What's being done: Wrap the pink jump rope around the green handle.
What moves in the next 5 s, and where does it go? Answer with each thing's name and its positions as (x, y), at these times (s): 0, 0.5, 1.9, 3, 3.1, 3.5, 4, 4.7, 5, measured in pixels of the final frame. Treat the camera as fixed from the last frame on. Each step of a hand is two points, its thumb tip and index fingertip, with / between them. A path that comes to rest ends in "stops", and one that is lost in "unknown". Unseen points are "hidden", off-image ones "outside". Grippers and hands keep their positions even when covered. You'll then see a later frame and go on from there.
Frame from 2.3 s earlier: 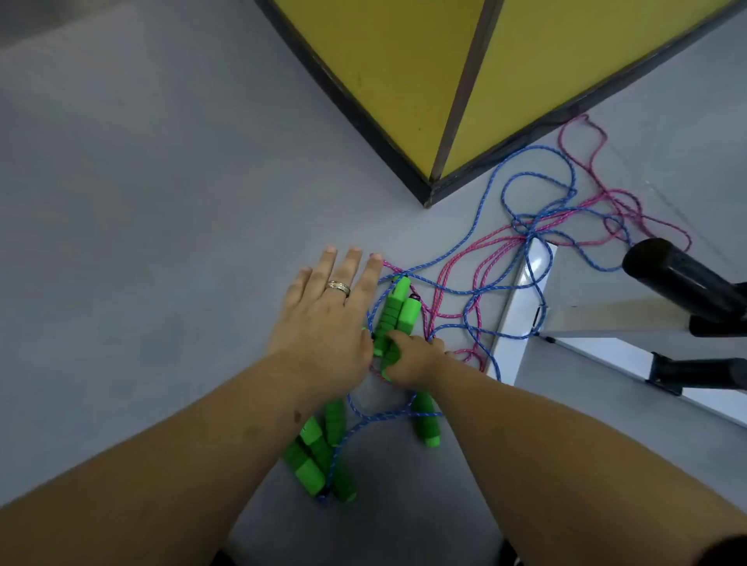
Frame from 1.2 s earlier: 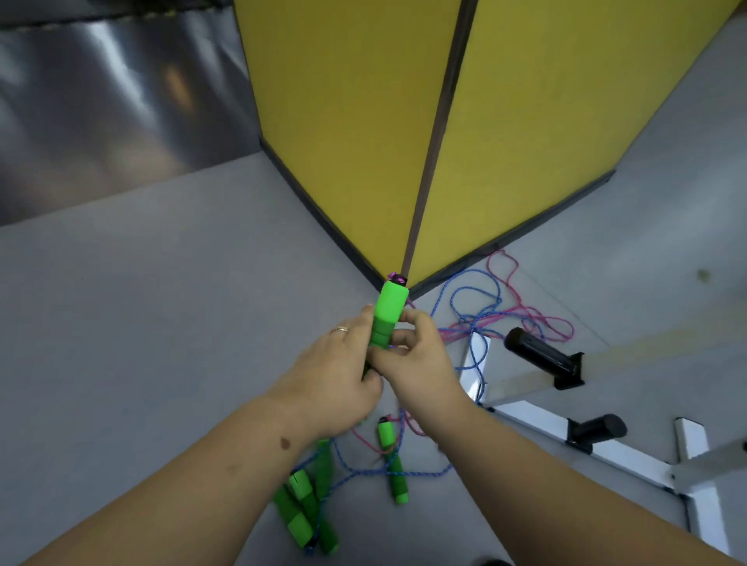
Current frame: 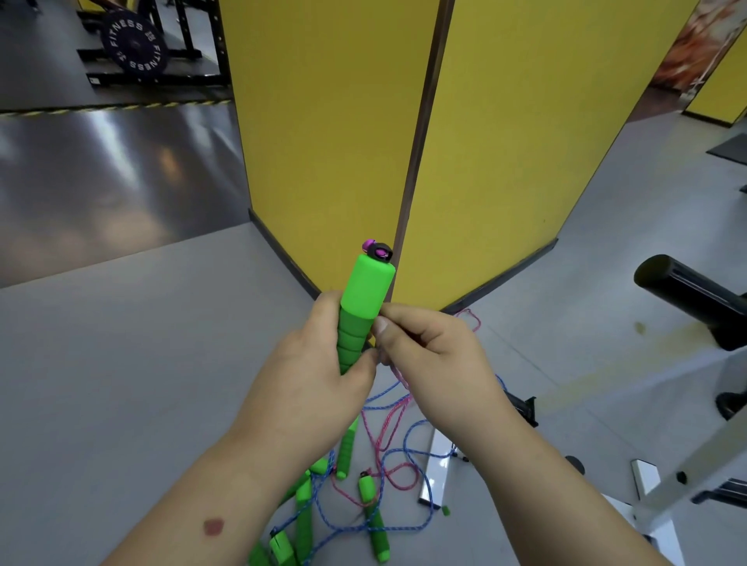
pink jump rope with green handles: (358, 315) (352, 299) (348, 274) (367, 320) (366, 324) (283, 278) (278, 286) (361, 323) (315, 290)
left hand: (382, 339)/(371, 311) (372, 327)/(374, 302) (397, 286)/(384, 258) (415, 330)/(417, 322) (412, 337)/(411, 335) (324, 274)/(322, 270) (322, 278)/(317, 277) (405, 337)/(408, 327) (356, 294)/(357, 291)
right hand: (379, 320)/(360, 334) (374, 329)/(355, 303) (413, 290)/(407, 288) (418, 278)/(405, 281) (419, 277)/(410, 276) (364, 382)/(354, 404) (341, 400)/(327, 403) (409, 285)/(390, 276) (370, 329)/(338, 358)

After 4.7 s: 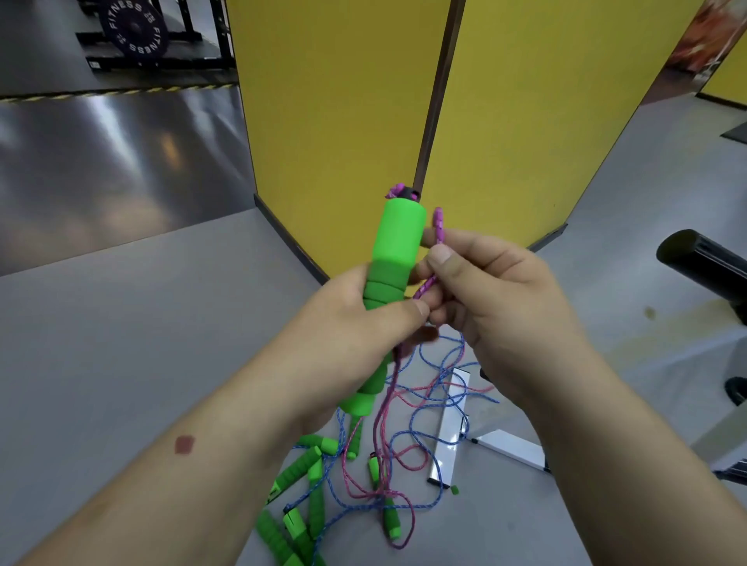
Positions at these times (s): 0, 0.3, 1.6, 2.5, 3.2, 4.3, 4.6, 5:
pink jump rope with green handles: (384, 294) (337, 261) (348, 282) (362, 290) (342, 277) (300, 251) (350, 283) (342, 275)
left hand: (430, 308)/(432, 298) (378, 265)/(379, 262) (400, 288)/(398, 268) (409, 304)/(413, 257) (390, 293)/(394, 251) (360, 252)/(343, 229) (403, 287)/(397, 258) (407, 282)/(382, 238)
right hand: (433, 256)/(414, 247) (395, 299)/(361, 330) (409, 270)/(388, 279) (422, 257)/(398, 250) (404, 263)/(381, 261) (360, 334)/(350, 345) (402, 267)/(381, 260) (404, 262)/(382, 275)

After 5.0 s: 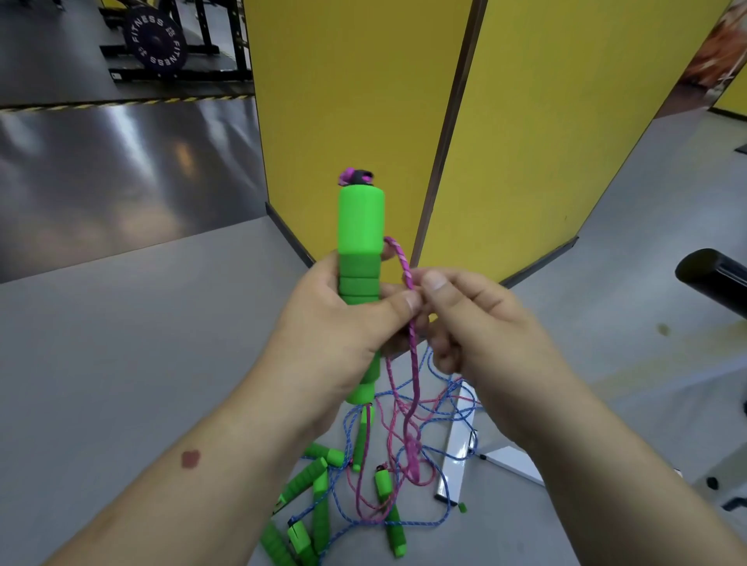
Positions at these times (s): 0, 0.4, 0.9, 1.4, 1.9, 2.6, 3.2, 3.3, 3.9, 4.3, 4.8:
pink jump rope with green handles: (360, 289) (340, 283) (360, 293) (367, 299) (368, 303) (351, 292) (330, 279) (325, 279) (331, 282) (373, 310) (323, 277)
left hand: (425, 298)/(400, 254) (390, 286)/(386, 259) (421, 298)/(396, 270) (419, 310)/(420, 275) (412, 317)/(402, 300) (403, 289)/(394, 279) (385, 281)/(370, 261) (379, 277)/(369, 257) (390, 284)/(368, 265) (426, 320)/(419, 287) (380, 274)/(361, 254)
right hand: (422, 278)/(399, 290) (417, 286)/(395, 289) (427, 280)/(409, 281) (428, 276)/(409, 277) (444, 273)/(430, 261) (411, 312)/(402, 319) (397, 346)/(383, 352) (404, 330)/(389, 329) (397, 343)/(386, 353) (438, 276)/(420, 270) (401, 330)/(388, 334)

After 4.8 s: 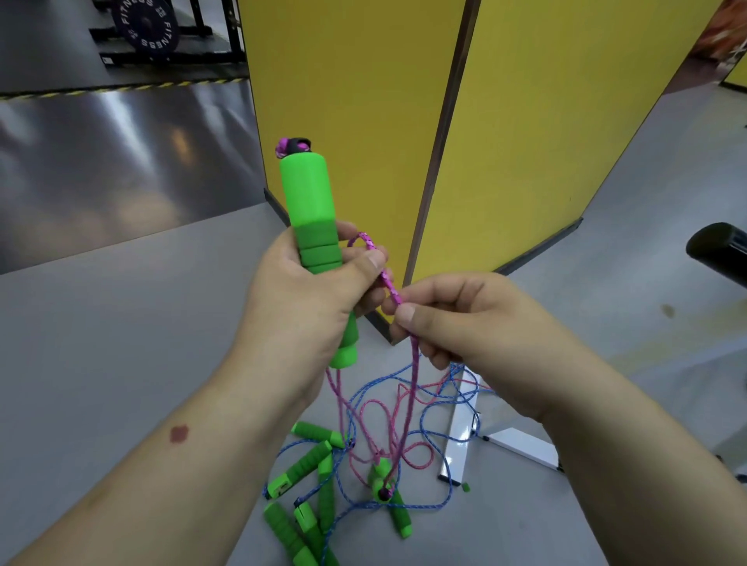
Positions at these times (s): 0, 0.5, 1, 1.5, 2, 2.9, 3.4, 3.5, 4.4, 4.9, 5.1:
pink jump rope with green handles: (320, 257) (378, 288) (364, 287) (324, 256) (369, 282) (338, 261) (365, 281) (383, 298) (400, 331) (401, 357) (400, 365)
left hand: (380, 253)/(360, 232) (444, 299)/(419, 246) (420, 291)/(406, 249) (380, 255)/(356, 210) (426, 295)/(409, 238) (398, 262)/(373, 217) (413, 297)/(407, 241) (429, 318)/(426, 262) (429, 376)/(432, 337) (423, 403)/(426, 372) (414, 411)/(417, 380)
right hand: (402, 311)/(389, 314) (441, 251)/(428, 248) (429, 261)/(411, 261) (397, 322)/(390, 333) (430, 256)/(416, 265) (394, 312)/(381, 323) (429, 257)/(416, 266) (445, 244)/(430, 252) (499, 211)/(487, 208) (432, 250)/(410, 239) (416, 273)/(404, 265)

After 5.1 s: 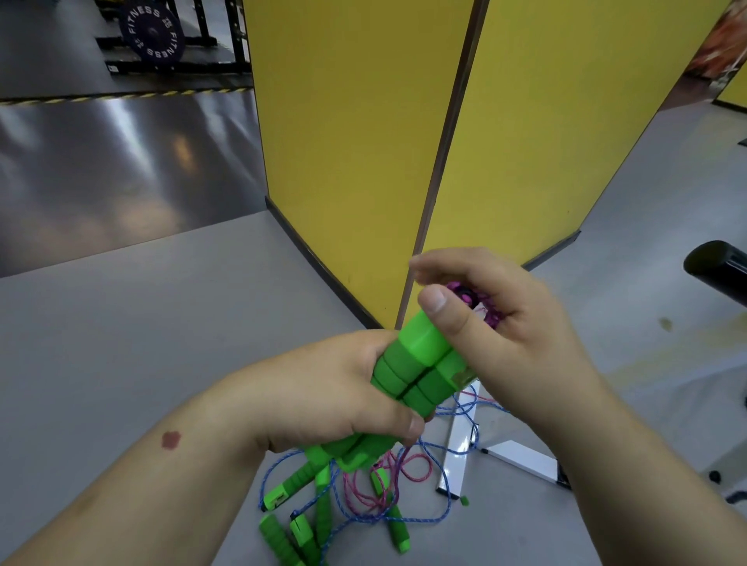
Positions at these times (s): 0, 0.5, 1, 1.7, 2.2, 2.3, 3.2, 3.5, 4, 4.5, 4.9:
pink jump rope with green handles: (406, 379) (425, 340) (438, 338) (416, 320) (361, 326) (368, 337) (370, 337) (377, 325) (374, 318) (377, 323) (392, 330)
left hand: (418, 425)/(422, 393) (454, 391)/(440, 284) (464, 373)/(417, 280) (470, 343)/(404, 273) (390, 342)/(354, 321) (386, 352)/(360, 329) (325, 360)/(349, 324) (343, 347)/(362, 294) (349, 339)/(357, 283) (313, 353)/(363, 286) (372, 364)/(374, 303)
right hand: (423, 289)/(411, 280) (469, 252)/(469, 290) (462, 247)/(470, 295) (494, 233)/(456, 285) (405, 342)/(444, 361) (410, 339)/(443, 358) (432, 316)/(442, 331) (402, 292)/(406, 288) (411, 317)/(394, 310) (416, 345)/(380, 298) (411, 286)/(403, 301)

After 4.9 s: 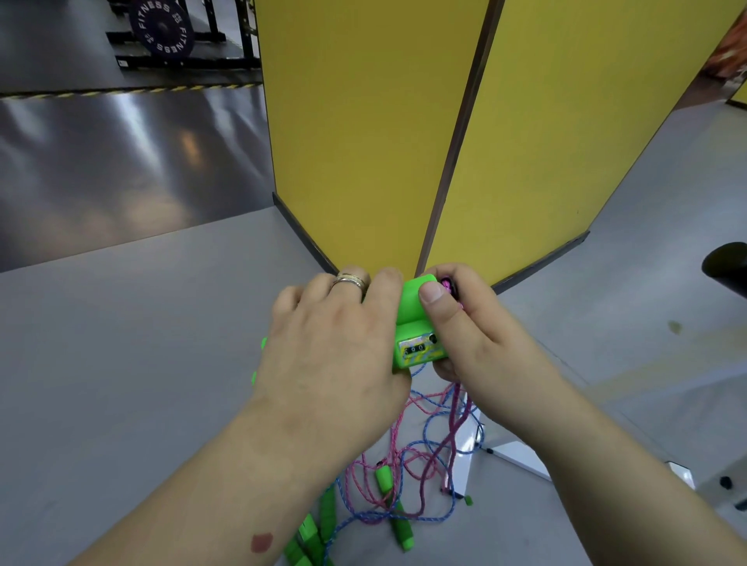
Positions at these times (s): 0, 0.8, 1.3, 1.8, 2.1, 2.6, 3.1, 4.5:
pink jump rope with green handles: (405, 327) (367, 324) (385, 387) (392, 346) (356, 304) (369, 353) (401, 388) (362, 310)
left hand: (384, 361)/(387, 299) (354, 350)/(344, 313) (362, 402)/(373, 362) (383, 383)/(405, 332) (333, 331)/(341, 286) (343, 360)/(363, 323) (379, 383)/(396, 347) (331, 340)/(328, 319)
right hand: (427, 283)/(417, 298) (401, 350)/(423, 369) (400, 380)/(416, 382) (403, 340)/(417, 335) (375, 370)/(386, 392) (385, 385)/(400, 371) (399, 341)/(405, 340) (394, 346)/(390, 375)

